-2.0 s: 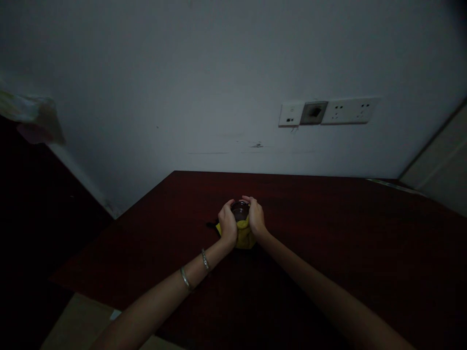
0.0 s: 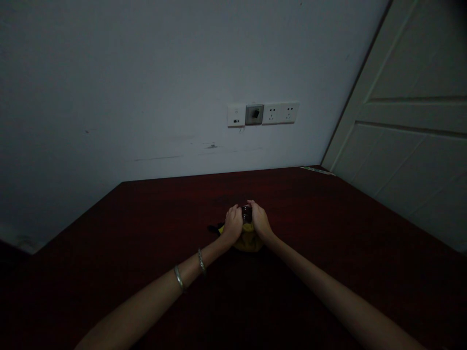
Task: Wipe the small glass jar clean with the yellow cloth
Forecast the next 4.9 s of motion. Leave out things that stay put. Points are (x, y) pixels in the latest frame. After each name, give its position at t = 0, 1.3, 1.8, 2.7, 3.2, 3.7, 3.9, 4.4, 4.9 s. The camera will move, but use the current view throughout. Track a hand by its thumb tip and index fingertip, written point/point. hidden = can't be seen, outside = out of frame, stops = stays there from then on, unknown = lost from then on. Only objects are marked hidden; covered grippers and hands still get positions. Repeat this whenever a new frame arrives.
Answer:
yellow cloth: (247, 238) (246, 240) (244, 251) (266, 220) (291, 196) (279, 193) (265, 198) (247, 205) (250, 204)
left hand: (238, 210)/(242, 210) (238, 219)/(242, 213) (230, 229)/(229, 231) (267, 197)/(266, 200) (242, 204)/(240, 188) (246, 232)/(240, 198) (249, 234)/(241, 199) (248, 232)/(243, 208) (248, 233)/(243, 205)
right hand: (253, 201)/(244, 205) (255, 201)/(246, 205) (266, 221)/(262, 206) (268, 225)/(266, 196) (294, 197)/(295, 193) (279, 195)/(277, 188) (271, 204)/(259, 190) (259, 211)/(242, 203) (263, 210)/(248, 201)

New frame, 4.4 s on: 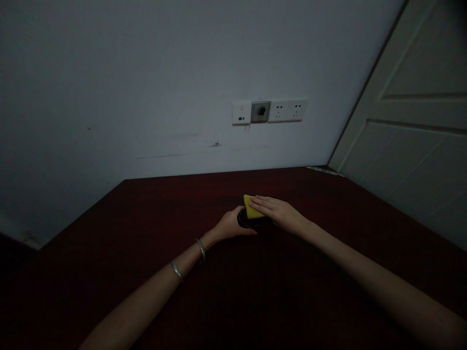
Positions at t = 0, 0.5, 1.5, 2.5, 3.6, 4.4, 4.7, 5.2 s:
small glass jar: (249, 220) (248, 219) (249, 220) (247, 217) (245, 212) stops
yellow cloth: (254, 207) (258, 206) (266, 197) (248, 218) (243, 212) (261, 209) (242, 211) (246, 218)
left hand: (255, 235)/(249, 210) (255, 237)/(249, 206) (254, 184)/(260, 181) (254, 237)/(248, 205) (252, 228)/(246, 202) (251, 229)/(244, 199) (249, 227)/(243, 197) (246, 227)/(244, 195)
right hand: (267, 213)/(249, 205) (271, 213)/(255, 203) (267, 194)/(256, 195) (262, 219)/(251, 220) (258, 218)/(252, 218) (266, 215)/(254, 209) (257, 223)/(242, 212) (255, 225)/(236, 216)

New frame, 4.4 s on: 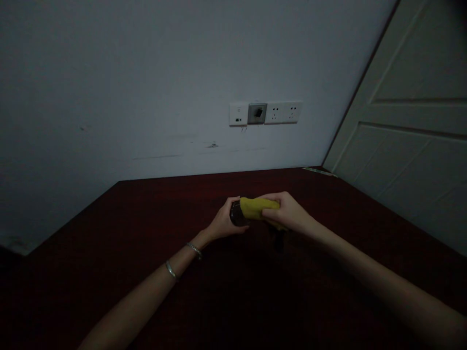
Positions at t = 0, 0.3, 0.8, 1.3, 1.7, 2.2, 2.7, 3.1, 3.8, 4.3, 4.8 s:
small glass jar: (239, 214) (240, 214) (239, 211) (241, 216) (235, 211) (236, 211) (231, 208) (230, 209) (230, 206) (231, 213) (234, 219)
yellow cloth: (258, 209) (240, 212) (243, 219) (255, 233) (234, 212) (237, 215) (246, 220) (230, 210) (241, 221) (267, 189) (255, 197)
left hand: (248, 229)/(242, 200) (246, 228)/(240, 198) (244, 228)/(241, 196) (243, 232)/(245, 201) (241, 226)/(237, 194) (241, 226)/(240, 196) (237, 221)/(236, 195) (238, 223)/(234, 192) (232, 218)/(238, 198) (237, 225)/(232, 200) (239, 231)/(235, 209)
right hand: (263, 215)/(251, 210) (254, 224)/(240, 212) (252, 226)/(233, 216) (265, 234)/(253, 239) (249, 224)/(235, 212) (247, 222)/(232, 210) (254, 224)/(243, 221) (243, 217)/(230, 208) (252, 222)/(241, 223) (275, 199)/(258, 183) (268, 203)/(248, 193)

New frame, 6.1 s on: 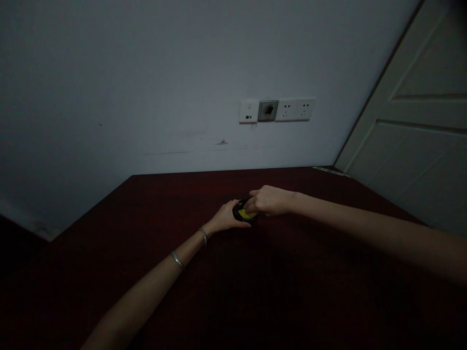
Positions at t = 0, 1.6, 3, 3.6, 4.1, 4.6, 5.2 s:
yellow cloth: (247, 213) (252, 192) (244, 213) (249, 213) (259, 189) (272, 200) (231, 179)
left hand: (250, 227)/(244, 206) (249, 228)/(245, 205) (248, 227)/(244, 204) (248, 225)/(245, 209) (249, 230)/(246, 204) (240, 197)/(233, 176) (228, 184)/(232, 175)
right hand: (261, 210)/(252, 217) (256, 194)/(246, 193) (254, 216)/(253, 217) (242, 213)/(242, 214) (263, 191)/(256, 190) (275, 202)/(272, 191) (261, 219)/(261, 191)

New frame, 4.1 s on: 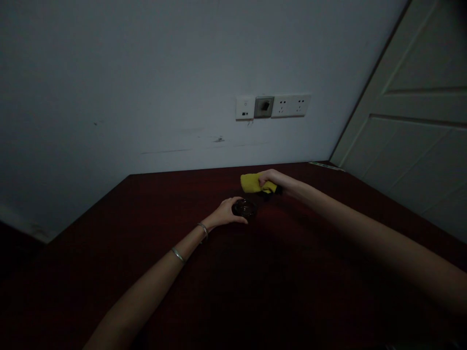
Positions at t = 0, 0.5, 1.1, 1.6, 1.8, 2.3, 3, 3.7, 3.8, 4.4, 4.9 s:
yellow cloth: (256, 184) (269, 193) (229, 175) (246, 205) (248, 202) (246, 202) (242, 195) (244, 207) (245, 209) (237, 208) (242, 205)
left hand: (247, 224)/(244, 199) (238, 192)/(231, 172) (226, 180)/(230, 171) (240, 206)/(250, 205) (244, 208)/(252, 198) (244, 201)/(247, 200) (237, 196)/(244, 192) (244, 203)/(249, 204) (244, 205)/(251, 206) (252, 211)/(259, 207) (250, 202)/(256, 203)
right hand: (261, 186)/(254, 185) (272, 196)/(269, 185) (259, 213)/(258, 186) (249, 226)/(247, 193) (248, 226)/(246, 196) (248, 225)/(247, 199) stops

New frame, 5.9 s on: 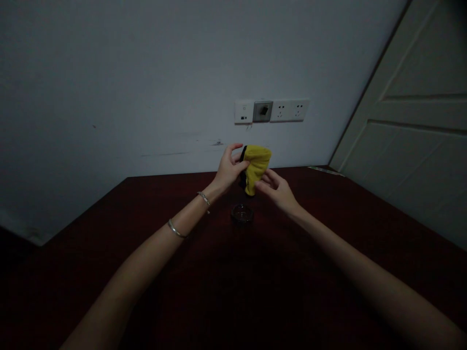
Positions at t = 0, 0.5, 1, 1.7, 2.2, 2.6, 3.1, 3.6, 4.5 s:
yellow cloth: (255, 167) (265, 174) (250, 206) (240, 211) (253, 215) (249, 213) (244, 211) (239, 214) (249, 201)
left hand: (248, 162)/(242, 144) (252, 172)/(245, 156) (245, 235)/(241, 198) (245, 228)/(242, 208) (247, 229)/(243, 207) (248, 229)/(244, 209) (248, 229)/(242, 205) stops
right hand: (256, 182)/(254, 167) (261, 177)/(263, 167) (259, 206)/(246, 207) (243, 210)/(239, 215) (241, 222)/(243, 220) unknown

